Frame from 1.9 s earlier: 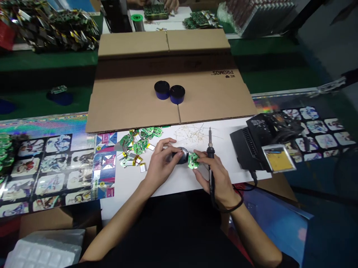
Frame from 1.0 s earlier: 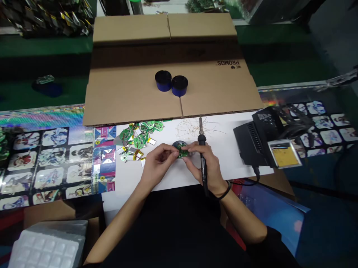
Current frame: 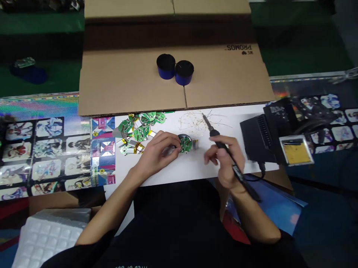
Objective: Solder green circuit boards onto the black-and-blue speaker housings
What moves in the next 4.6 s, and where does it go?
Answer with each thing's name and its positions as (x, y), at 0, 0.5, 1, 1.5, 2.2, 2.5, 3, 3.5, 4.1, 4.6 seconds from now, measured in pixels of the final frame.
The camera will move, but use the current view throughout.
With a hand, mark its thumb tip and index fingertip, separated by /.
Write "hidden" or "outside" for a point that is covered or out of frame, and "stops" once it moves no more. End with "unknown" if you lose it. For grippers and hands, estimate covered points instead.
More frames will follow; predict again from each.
black soldering iron: (225, 150) (229, 159) (224, 161) (225, 160) (233, 154) (205, 152) (207, 146) (239, 179) (221, 186) (221, 186)
right hand: (214, 149)/(211, 138) (219, 156)/(220, 152) (211, 159)/(211, 157) (210, 158)/(211, 156) (231, 156)/(225, 139) (190, 157)/(189, 148) (192, 150)/(191, 140) (226, 173)/(229, 164) (208, 178)/(206, 172) (208, 179)/(205, 173)

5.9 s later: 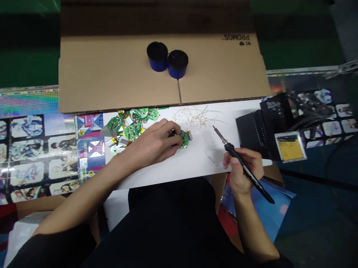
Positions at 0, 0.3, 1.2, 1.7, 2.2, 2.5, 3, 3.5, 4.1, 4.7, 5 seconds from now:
black soldering iron: (239, 160) (227, 151) (222, 155) (156, 129) (210, 137) (249, 142) (242, 141) (219, 147) (211, 150) (200, 152) (206, 147)
black-and-blue speaker housing: (179, 137) (180, 137) (80, 97) outside stops
green circuit board with battery: (183, 139) (184, 139) (76, 92) outside stops
black-and-blue speaker housing: (157, 57) (157, 57) (157, 57) (157, 57) (152, 60) (172, 141) (175, 149) (175, 149) (177, 143) stops
green circuit board with battery: hidden hidden hidden hidden (170, 128) (195, 124) (186, 132) (187, 141) (189, 146) (180, 149) (182, 147)
right hand: (230, 157)/(236, 152) (221, 151)/(224, 145) (213, 155)/(220, 145) (146, 138)/(146, 136) (190, 138)/(193, 136) (216, 141)/(231, 137) (206, 143)/(222, 133) (186, 155)/(199, 146) (192, 155)/(193, 144) (185, 157)/(183, 150) (185, 152)/(188, 145)

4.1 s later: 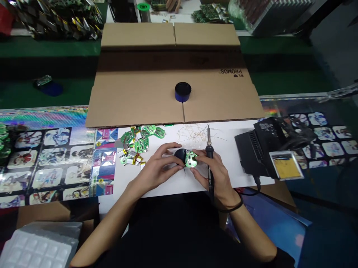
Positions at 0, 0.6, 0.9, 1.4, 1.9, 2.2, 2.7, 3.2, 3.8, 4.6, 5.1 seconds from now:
black soldering iron: (210, 164) (201, 165) (205, 160) (206, 155) (204, 157) (208, 161) (203, 165) (230, 165) (202, 161) (204, 160) (198, 160)
green circuit board with battery: (191, 159) (183, 162) (185, 160) (184, 160) (185, 160) (186, 160) (182, 162) stops
left hand: (181, 166)/(184, 164) (180, 161)/(179, 161) (181, 157)/(179, 159) (181, 158)/(180, 161) (183, 159)/(180, 161) (179, 159)/(179, 160) (179, 165)/(179, 166) (176, 165)/(178, 167) (180, 163)/(179, 164) stops
right hand: (194, 168)/(194, 158) (187, 170)/(185, 163) (187, 165)/(189, 159) (187, 161)/(193, 155) (185, 161)/(191, 155) (190, 170)/(190, 162) (189, 173)/(188, 167) (223, 161)/(223, 156) (184, 165)/(185, 161) (185, 166)/(189, 159) (183, 166)/(184, 161)

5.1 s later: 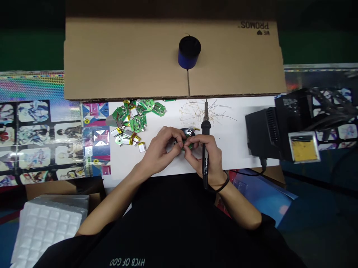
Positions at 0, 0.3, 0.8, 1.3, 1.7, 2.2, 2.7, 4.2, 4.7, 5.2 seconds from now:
black soldering iron: (205, 141) (206, 143) (251, 139) (235, 159) (228, 157) (230, 157) (238, 151) (225, 183) (225, 182) (238, 183)
right hand: (187, 147)/(189, 142) (189, 149)/(190, 144) (252, 144)/(250, 125) (221, 156)/(223, 152) (214, 155)/(216, 153) (218, 155)/(219, 152) (225, 151)/(234, 138) (215, 177)/(214, 170) (214, 177)/(213, 171) (229, 177)/(230, 169)

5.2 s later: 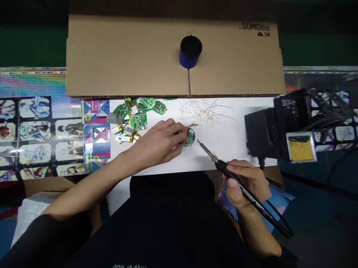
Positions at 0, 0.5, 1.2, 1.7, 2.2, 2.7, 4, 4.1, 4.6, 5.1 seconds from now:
black soldering iron: (236, 181) (249, 152) (191, 141) (160, 139) (245, 141) (293, 142) (239, 145) (237, 145) (208, 152) (209, 148)
black-and-blue speaker housing: (188, 135) (188, 135) (24, 26) outside stops
green circuit board with battery: (189, 138) (187, 137) outside (12, 28) stops
black-and-blue speaker housing: (190, 51) (190, 51) (190, 51) (190, 51) (189, 56) (188, 147) (188, 143) (187, 144) stops
green circuit board with battery: hidden hidden hidden hidden (205, 121) (205, 126) (214, 139) (212, 141) (191, 151) (188, 148)
left hand: (183, 142)/(184, 144) (184, 146)/(184, 142) (53, 35)/(26, 41) (100, 29)/(96, 25) (192, 72)/(184, 64) (190, 157)/(190, 132) (186, 153)/(183, 135) (183, 154)/(187, 137) (188, 147)/(184, 147) (185, 147)/(181, 148)
right hand: (227, 175)/(229, 167) (235, 150)/(244, 140) (176, 146)/(177, 137) (158, 143)/(145, 135) (215, 135)/(234, 130) (236, 134)/(276, 131) (210, 150)/(226, 137) (209, 151)/(224, 138) (189, 158)/(192, 148) (186, 155)/(192, 148)

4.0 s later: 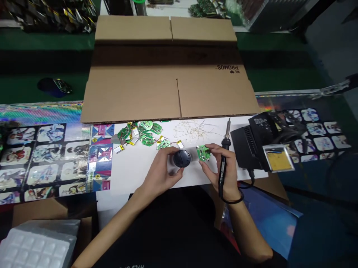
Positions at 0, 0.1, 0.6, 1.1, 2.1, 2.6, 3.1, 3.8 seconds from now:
black soldering iron: (224, 158) (223, 158) (198, 165) (198, 162) (193, 165) (220, 160) (215, 171) (215, 171)
green circuit board with battery: (203, 153) (202, 155) (184, 166) (181, 163) stops
left hand: (180, 168)/(177, 152) (178, 168)/(180, 153) (180, 161)/(177, 162) (178, 162)/(175, 163) (174, 166)/(176, 166) stops
right hand: (201, 163)/(212, 151) (200, 165)/(211, 153) (183, 172)/(184, 162) (180, 169)/(183, 162) (182, 171)/(180, 165) (211, 158)/(213, 152) (204, 171)/(205, 168) (203, 171)/(205, 169)

